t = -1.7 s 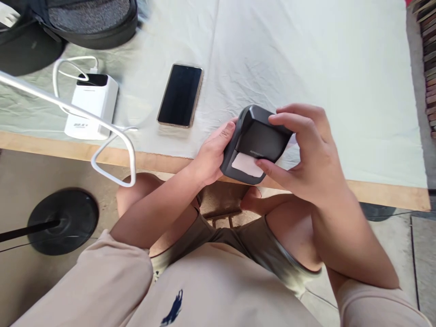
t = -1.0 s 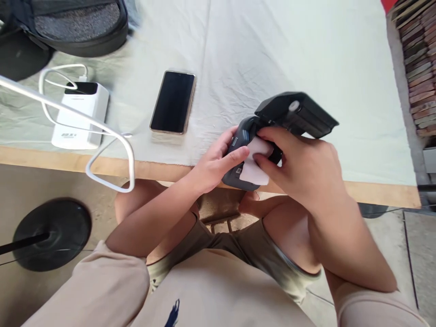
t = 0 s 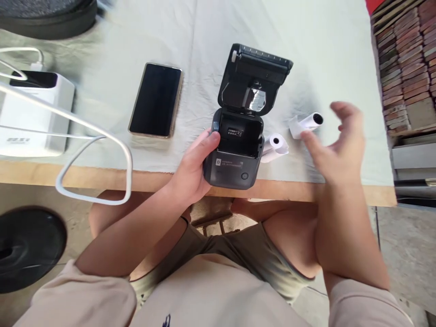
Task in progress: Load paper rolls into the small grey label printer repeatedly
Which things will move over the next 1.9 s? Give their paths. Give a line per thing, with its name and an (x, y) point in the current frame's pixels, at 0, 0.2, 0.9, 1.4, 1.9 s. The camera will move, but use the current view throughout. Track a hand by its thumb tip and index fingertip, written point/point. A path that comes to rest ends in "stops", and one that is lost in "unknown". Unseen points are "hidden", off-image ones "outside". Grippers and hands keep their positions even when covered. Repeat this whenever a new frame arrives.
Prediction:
small grey label printer: (237, 138) (239, 138) (245, 148) stops
white paper roll with narrow core: (274, 146) (275, 146) (263, 148) (244, 161) hidden
left hand: (224, 126)/(230, 137) (230, 126)/(231, 140) (237, 144)/(236, 135) (249, 160)/(236, 141) (246, 180)/(227, 122)
right hand: (302, 134)/(328, 111) (261, 154)/(271, 131) (260, 162)/(252, 147) (246, 183)/(245, 178) (285, 150)/(289, 117)

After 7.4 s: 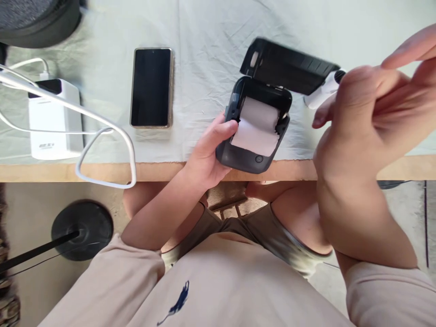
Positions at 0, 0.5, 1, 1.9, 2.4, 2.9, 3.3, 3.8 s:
small grey label printer: (259, 118) (260, 122) (247, 121) (252, 113) (248, 111) (247, 114) (242, 117) (246, 120)
white paper roll with wide black core: (326, 89) (326, 89) (326, 89) (323, 81) (313, 88) (284, 105) (239, 121) (240, 133)
white paper roll with narrow core: (258, 120) (267, 128) (400, 115) (342, 109) (321, 107) stops
left hand: (230, 104)/(246, 119) (254, 123)/(250, 118) (241, 130)/(241, 117) (239, 117)/(243, 112) (238, 119)/(242, 111) (236, 120)/(238, 115) (236, 119)/(237, 117) (247, 149)/(238, 121)
right hand: (356, 59)/(354, 84) (263, 128)/(263, 107) (292, 138)/(298, 89) (302, 100)/(329, 74) unknown

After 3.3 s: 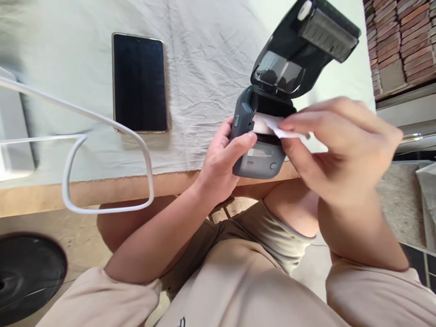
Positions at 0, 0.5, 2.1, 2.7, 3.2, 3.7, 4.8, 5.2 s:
small grey label printer: (267, 123) (267, 125) (276, 147) (281, 135) (275, 134) (271, 130) (268, 123) (271, 128)
white paper roll with wide black core: (274, 127) (269, 137) hidden (278, 140) (274, 140) (365, 142) (312, 123) hidden
white paper roll with narrow core: (329, 115) (329, 115) (329, 115) (329, 115) (329, 115) (329, 115) (358, 121) (334, 124)
left hand: (271, 125)/(254, 122) (275, 154)/(251, 126) (251, 110)/(253, 136) (248, 125)/(244, 142) (269, 143)/(259, 136) (258, 134)/(247, 137) (264, 122)/(265, 126) (268, 126)/(253, 125)
right hand: (279, 134)/(273, 134) (364, 78)/outside (277, 176)/(313, 97) (342, 108)/(343, 98) (274, 137)/(272, 119) (371, 149)/(348, 112) (348, 128)/(358, 102) unknown

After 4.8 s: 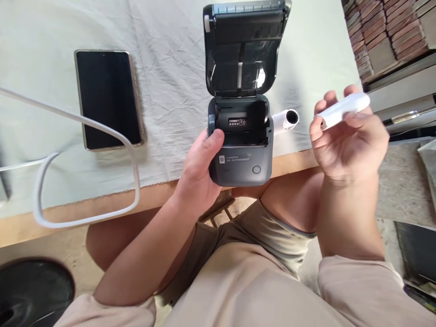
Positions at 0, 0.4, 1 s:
small grey label printer: (241, 125) (245, 130) (244, 137)
white paper roll with narrow core: (343, 110) (317, 116) (255, 131)
left hand: (234, 125)/(241, 128) (240, 129)/(229, 128) (238, 129)/(228, 132)

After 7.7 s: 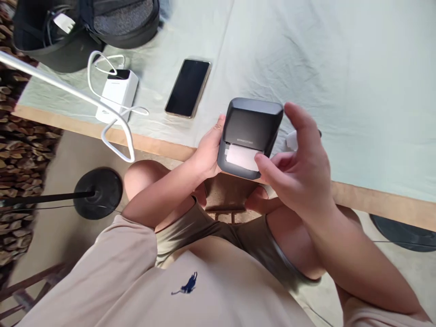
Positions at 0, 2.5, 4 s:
small grey label printer: (249, 138) hidden (259, 131)
white paper roll with wide black core: (292, 141) hidden (259, 145)

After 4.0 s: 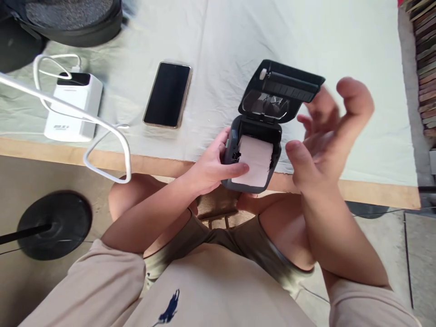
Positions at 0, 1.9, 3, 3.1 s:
small grey label printer: (256, 141) (254, 152) (260, 147) (259, 144)
white paper roll with wide black core: (255, 154) hidden (277, 155) (354, 134)
left hand: (258, 171)/(244, 136) (242, 124)/(245, 133) (255, 135)/(254, 136) (247, 129)/(247, 135)
right hand: (289, 147)/(328, 85) (256, 175)/(269, 129) (281, 162)/(291, 140) (333, 152)/(356, 122)

